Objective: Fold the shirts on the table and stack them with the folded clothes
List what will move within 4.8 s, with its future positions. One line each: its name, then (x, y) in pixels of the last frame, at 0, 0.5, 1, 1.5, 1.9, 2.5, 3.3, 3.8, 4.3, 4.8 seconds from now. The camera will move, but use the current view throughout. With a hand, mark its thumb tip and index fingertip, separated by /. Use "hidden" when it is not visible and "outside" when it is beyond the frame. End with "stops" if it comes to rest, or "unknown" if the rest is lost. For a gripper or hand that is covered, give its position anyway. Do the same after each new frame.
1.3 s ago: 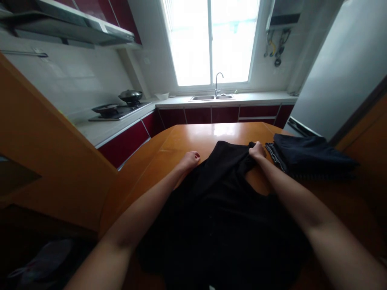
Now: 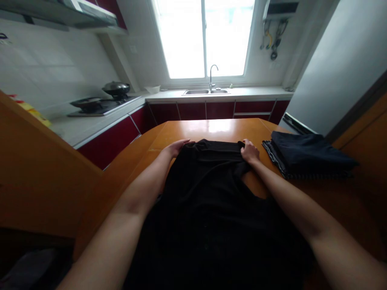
black polo shirt: (208, 205) (207, 204) (212, 194) (211, 188) (211, 188) (211, 188) (210, 178) (210, 176) (210, 184) (211, 188)
left hand: (192, 141)/(195, 143) (185, 139)/(184, 134) (183, 131)/(184, 128) (198, 145)/(195, 140) (189, 140)/(187, 136) (184, 137)/(183, 133) (138, 200)/(135, 194) (126, 201)/(124, 193) (158, 275)/(170, 252) (176, 287)/(184, 261)

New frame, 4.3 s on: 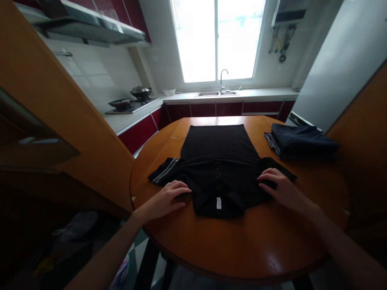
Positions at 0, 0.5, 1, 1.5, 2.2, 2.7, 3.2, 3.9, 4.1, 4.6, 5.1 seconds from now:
left hand: (184, 203)/(192, 191) (197, 203)/(201, 193) (172, 196)/(175, 194) (177, 160)/(173, 161) (195, 161)/(189, 154) (205, 166)/(202, 157) (212, 169)/(211, 160) (210, 172)/(212, 160) (211, 172)/(212, 159) (211, 171)/(212, 161) (211, 169)/(211, 161)
right hand: (261, 184)/(258, 180) (248, 206)/(240, 205) (253, 188)/(249, 188) (242, 158)/(240, 160) (240, 164)/(239, 159) (239, 165)/(246, 158) (230, 152)/(233, 145) (238, 132)/(240, 128) (237, 126)/(241, 123) (235, 140)/(236, 136) (237, 188)/(232, 174)

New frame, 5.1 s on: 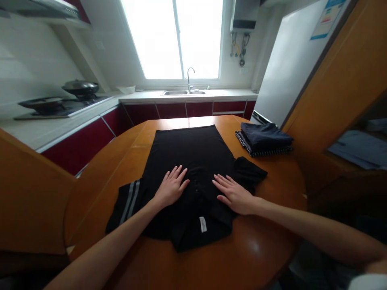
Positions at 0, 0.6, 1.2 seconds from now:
left hand: (188, 180)/(187, 169) (195, 186)/(198, 174) (190, 184)/(191, 172)
right hand: (217, 197)/(211, 182) (207, 178)/(201, 169) (194, 185)/(188, 174)

